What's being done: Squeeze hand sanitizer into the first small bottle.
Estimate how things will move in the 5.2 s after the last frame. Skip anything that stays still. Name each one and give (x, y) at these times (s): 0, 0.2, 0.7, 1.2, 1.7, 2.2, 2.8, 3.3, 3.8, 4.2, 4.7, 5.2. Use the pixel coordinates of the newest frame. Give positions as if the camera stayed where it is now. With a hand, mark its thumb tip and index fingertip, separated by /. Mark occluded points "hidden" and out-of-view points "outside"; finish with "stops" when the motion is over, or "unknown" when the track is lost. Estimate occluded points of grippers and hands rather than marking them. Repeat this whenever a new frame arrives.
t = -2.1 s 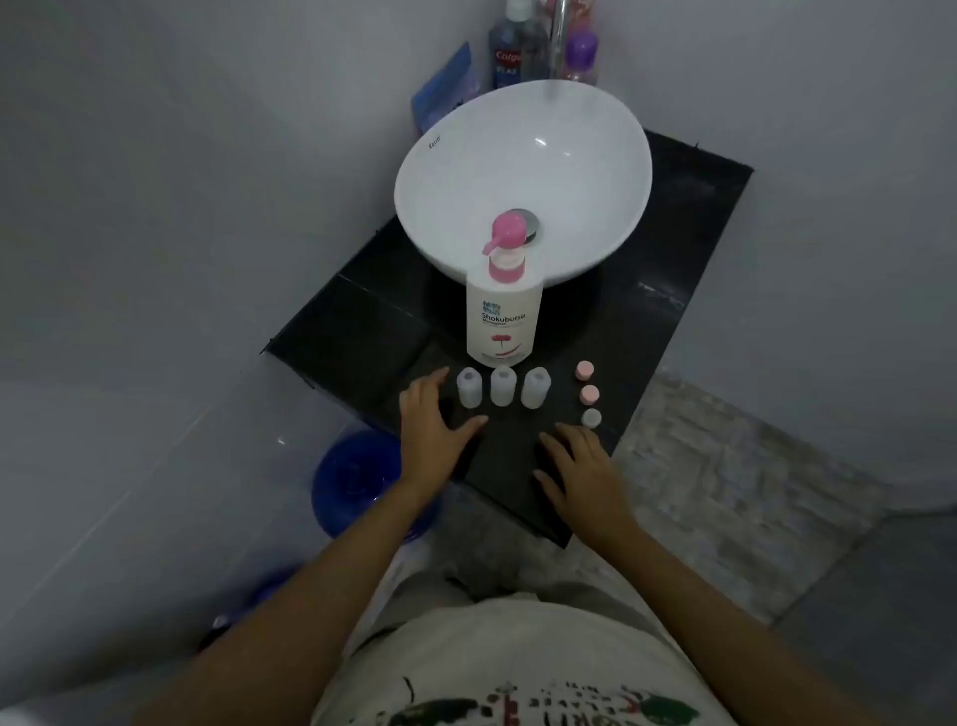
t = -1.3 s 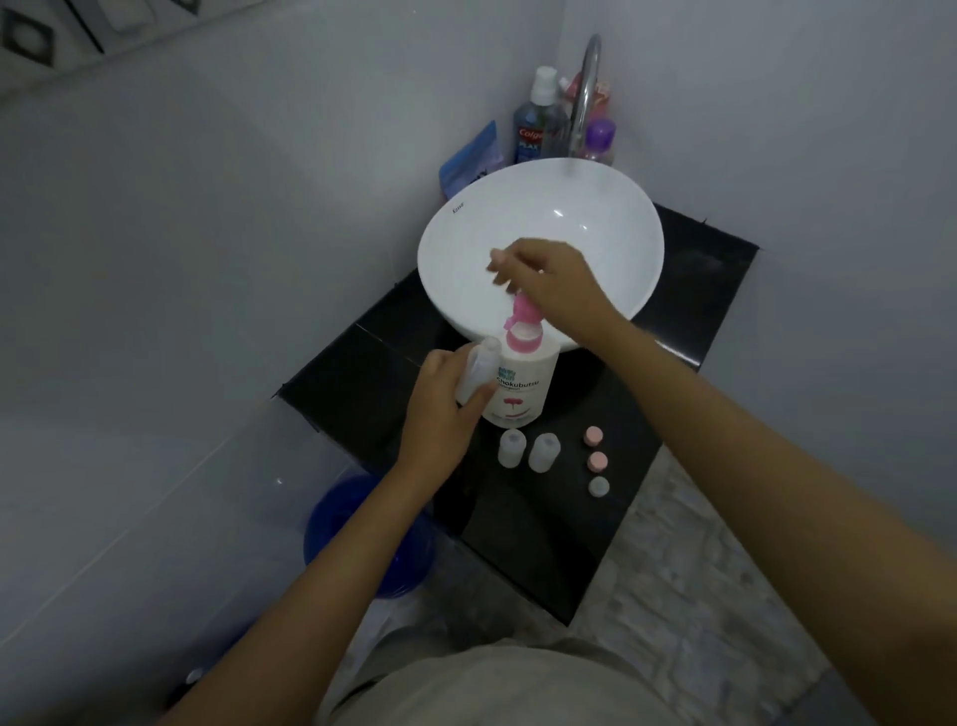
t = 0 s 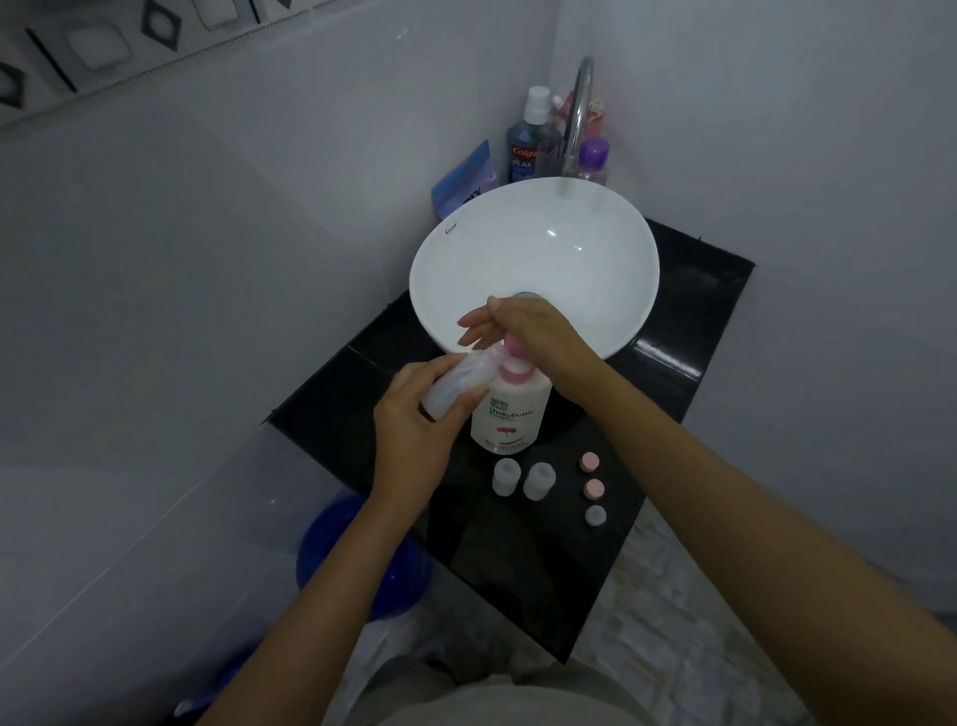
small translucent bottle: (456, 385) (456, 380) (456, 390) (457, 392) (456, 391) (455, 388) (453, 380) (453, 378) (453, 381) (454, 386) (459, 389) (466, 474)
left hand: (483, 388)/(465, 354) (481, 385)/(464, 352) (475, 395)/(462, 360) (475, 396)/(462, 365) (476, 397)/(464, 363) (475, 395)/(464, 360) (474, 388)/(461, 352) (473, 387)/(463, 350) (473, 387)/(463, 350) (473, 395)/(462, 358) (478, 401)/(464, 362) (479, 485)/(473, 457)
right hand: (491, 299)/(465, 327) (494, 304)/(470, 336) (488, 312)/(469, 349) (491, 307)/(471, 343) (493, 306)/(470, 336) (493, 307)/(472, 332) (490, 295)/(468, 322) (494, 295)/(472, 321) (493, 297)/(473, 325) (491, 311)/(474, 343) (494, 298)/(476, 324) (493, 299)/(476, 327)

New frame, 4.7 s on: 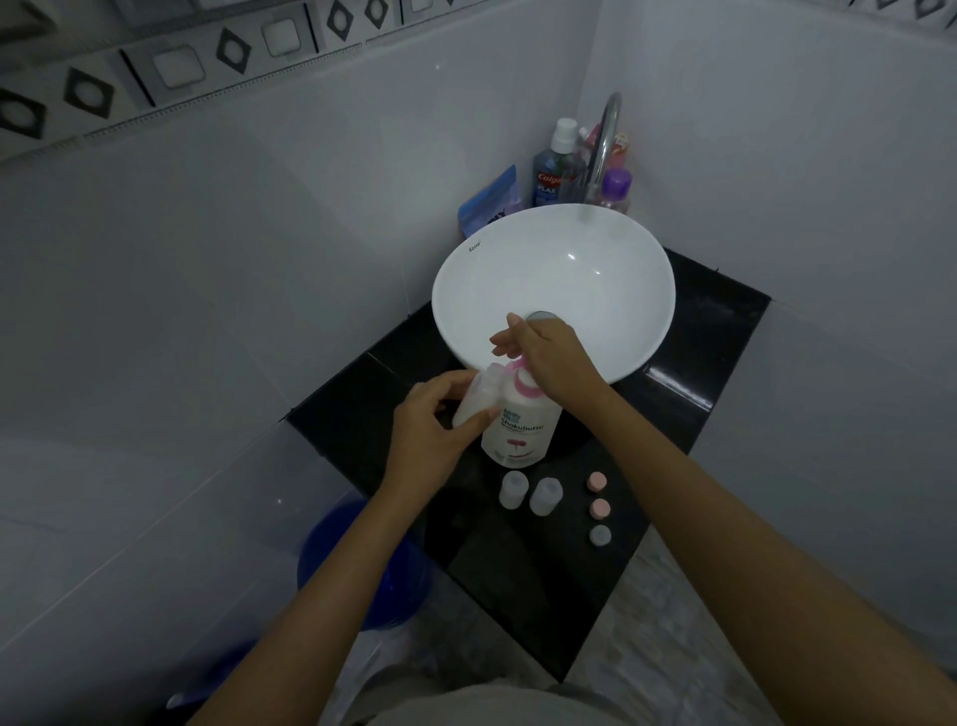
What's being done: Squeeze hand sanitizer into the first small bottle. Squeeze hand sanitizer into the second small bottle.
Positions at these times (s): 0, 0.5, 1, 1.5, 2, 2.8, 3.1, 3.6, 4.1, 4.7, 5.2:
small translucent bottle: (478, 395) (477, 482) stops
small translucent bottle: (513, 489) (513, 489) (513, 489) (507, 463) (475, 393) (479, 389) (482, 393) (482, 392) (482, 390) (483, 384) (483, 383)
left hand: (492, 411)/(482, 373) (486, 496)/(482, 468) (513, 496)/(495, 450) (518, 476)/(505, 449) (492, 398)/(482, 366) (499, 389)/(492, 362) (500, 398)/(493, 371) (501, 397)/(493, 368) (501, 395)/(492, 366) (502, 390)/(493, 359) (502, 390)/(495, 359)
right hand: (514, 314)/(494, 338) (513, 314)/(495, 341) (514, 314)/(495, 342) (514, 316)/(495, 343) (510, 313)/(493, 336) (509, 311)/(486, 347) (502, 325)/(486, 361) (504, 323)/(485, 360) (506, 321)/(485, 357) (507, 311)/(482, 349) (510, 308)/(483, 343)

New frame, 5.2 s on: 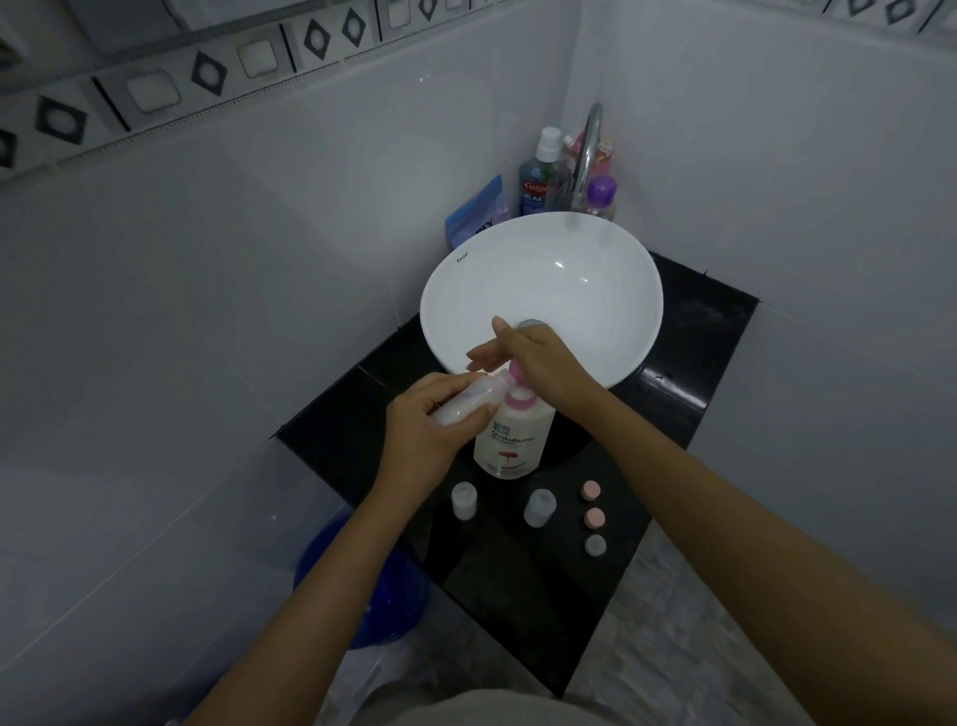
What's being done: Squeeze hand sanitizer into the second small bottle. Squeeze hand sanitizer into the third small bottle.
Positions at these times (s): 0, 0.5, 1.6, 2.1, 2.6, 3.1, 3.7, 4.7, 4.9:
small translucent bottle: (470, 398) (470, 399) (495, 485) (496, 500) stops
small translucent bottle: (540, 507) (540, 507) (540, 507) (540, 507) (540, 507) (498, 449) (470, 407) stops
left hand: (490, 404)/(483, 373) (492, 405)/(482, 374) (512, 498)/(497, 464) (511, 515)/(500, 481) (561, 520)/(539, 478) (517, 462)/(500, 425) (492, 408)/(480, 376) (491, 403)/(479, 374) (491, 411)/(480, 383)
right hand: (496, 321)/(470, 356) (497, 324)/(473, 360) (496, 330)/(480, 368) (496, 331)/(482, 367) (494, 332)/(481, 370) (498, 322)/(478, 358) (498, 324)/(477, 356) (497, 326)/(477, 360) (496, 341)/(475, 373)

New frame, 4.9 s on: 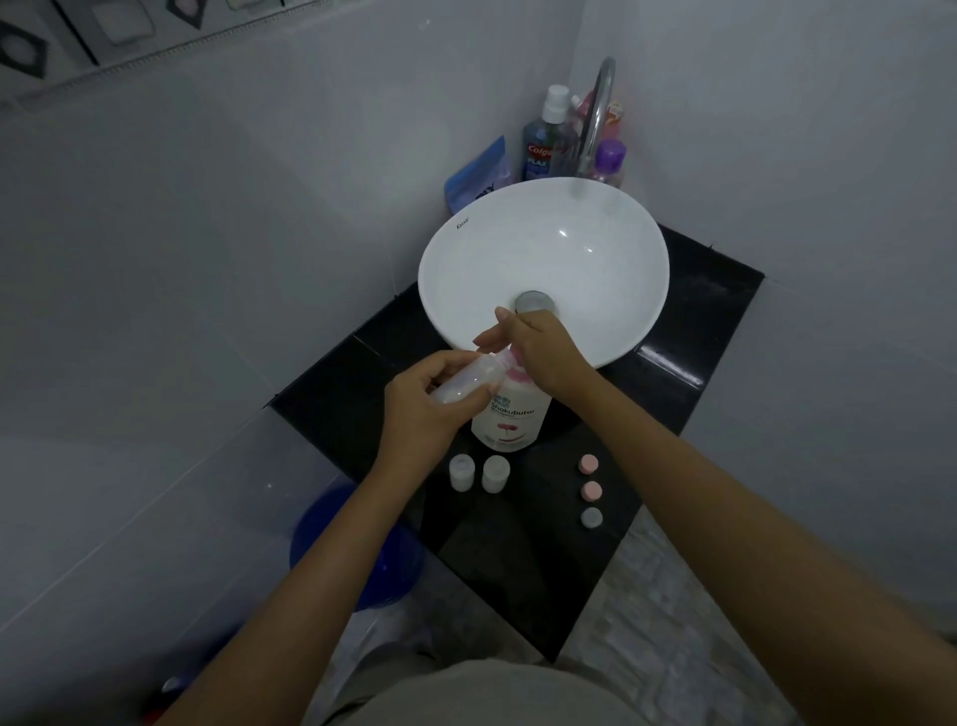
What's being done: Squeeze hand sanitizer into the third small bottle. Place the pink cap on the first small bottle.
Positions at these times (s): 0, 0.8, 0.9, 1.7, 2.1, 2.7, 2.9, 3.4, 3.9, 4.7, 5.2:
small translucent bottle: (468, 380) (464, 373) (466, 378) (462, 371) (463, 371) (462, 373) (458, 370) (436, 376) (455, 452) (478, 483) (498, 490)
small pink cap: (588, 464) (588, 464) (588, 464) (588, 464) (588, 464) (588, 464) (588, 464) (588, 464) (588, 464) (547, 467) (558, 484)
left hand: (492, 383)/(481, 353) (491, 375)/(479, 345) (491, 380)/(480, 350) (491, 370)/(481, 341) (488, 374)/(479, 343) (484, 374)/(477, 342) (479, 375)/(472, 343) (454, 385)/(447, 349) (471, 461)/(469, 428) (493, 493)/(492, 466) (516, 503)/(519, 470)
right hand: (498, 311)/(475, 344) (497, 301)/(473, 334) (497, 311)/(473, 341) (497, 297)/(474, 329) (495, 294)/(474, 328) (499, 290)/(478, 321) (504, 285)/(485, 311) (517, 298)/(501, 314) (601, 410)/(597, 412) (544, 477)/(538, 453) (564, 499)/(550, 456)

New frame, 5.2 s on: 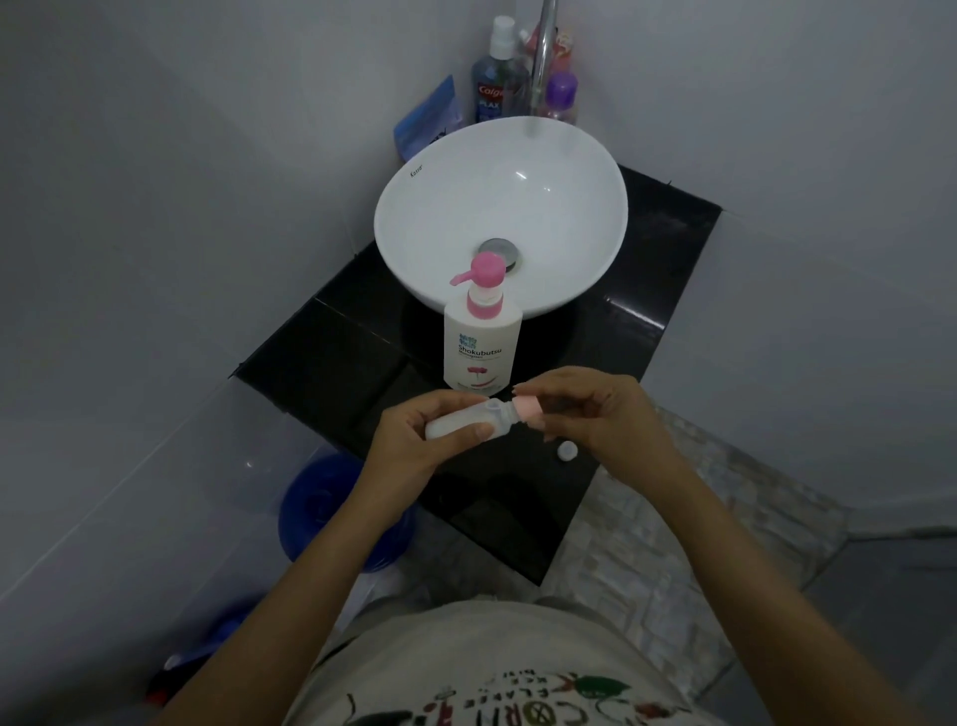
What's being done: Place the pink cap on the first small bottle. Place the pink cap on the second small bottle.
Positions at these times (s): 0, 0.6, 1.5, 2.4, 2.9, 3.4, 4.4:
small translucent bottle: (470, 421) (465, 425) (465, 433) (497, 441) (514, 428) stops
small pink cap: (565, 424) (565, 424) (565, 424) (565, 424) (565, 424) (565, 424) (543, 359)
left hand: (487, 428)/(488, 400) (485, 430)/(489, 401) (485, 436)/(489, 405) (515, 461)/(503, 418) (472, 431)/(454, 395) (482, 425)/(471, 396) (466, 410)/(464, 372)
right hand: (534, 421)/(516, 381) (511, 414)/(512, 396) (517, 415)/(515, 410) (533, 420)/(529, 410) (519, 413)/(516, 398) (571, 407)/(580, 381) (547, 367)/(538, 342)

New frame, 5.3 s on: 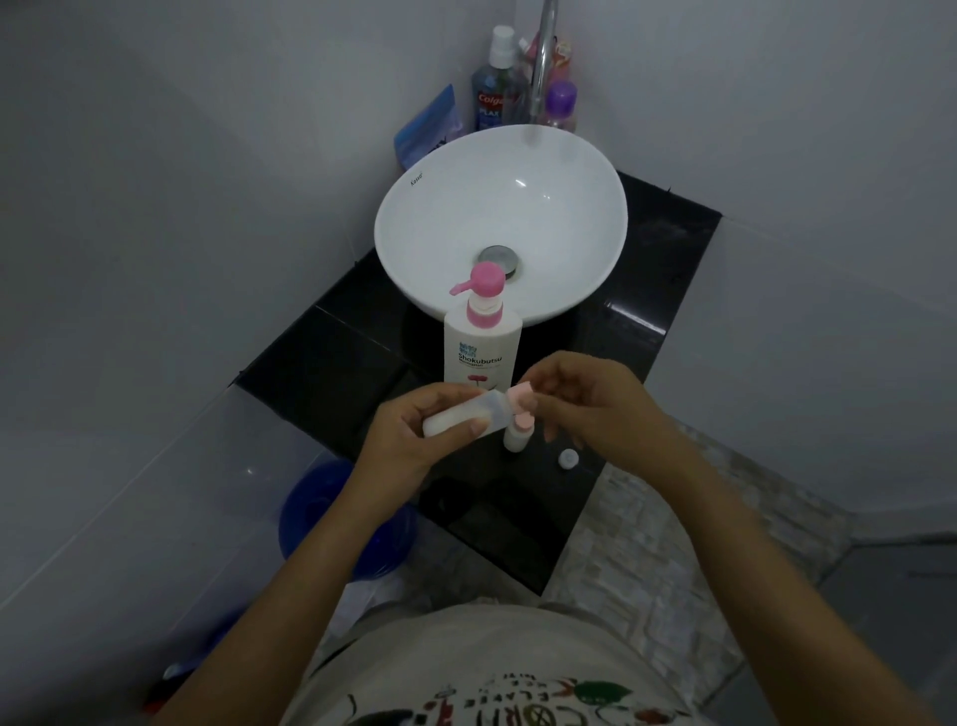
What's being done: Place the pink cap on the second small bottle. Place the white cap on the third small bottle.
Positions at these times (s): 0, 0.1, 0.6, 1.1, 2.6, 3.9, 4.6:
small translucent bottle: (432, 427) (432, 427) (432, 427) (432, 427) (432, 427) (432, 417) (463, 419)
small translucent bottle: (465, 416) (465, 418) (460, 428) (454, 434) (468, 434) stops
small pink cap: (520, 397) (521, 400) (514, 410) (511, 413) (475, 420) (472, 417) hidden
small white cap: (568, 458) (568, 458) (568, 458) (568, 458) hidden (563, 403) (511, 402)
left hand: (478, 424)/(486, 390) (479, 424)/(487, 392) (475, 432)/(481, 397) (471, 440)/(477, 405) (434, 449)/(417, 407) (439, 423)/(438, 391) (477, 423)/(489, 394)
right hand: (521, 393)/(519, 390) (518, 377)/(518, 396) (511, 395)/(517, 406) (514, 409)/(509, 404) (477, 414)/(471, 399) (556, 400)/(561, 397) (512, 388)/(516, 391)

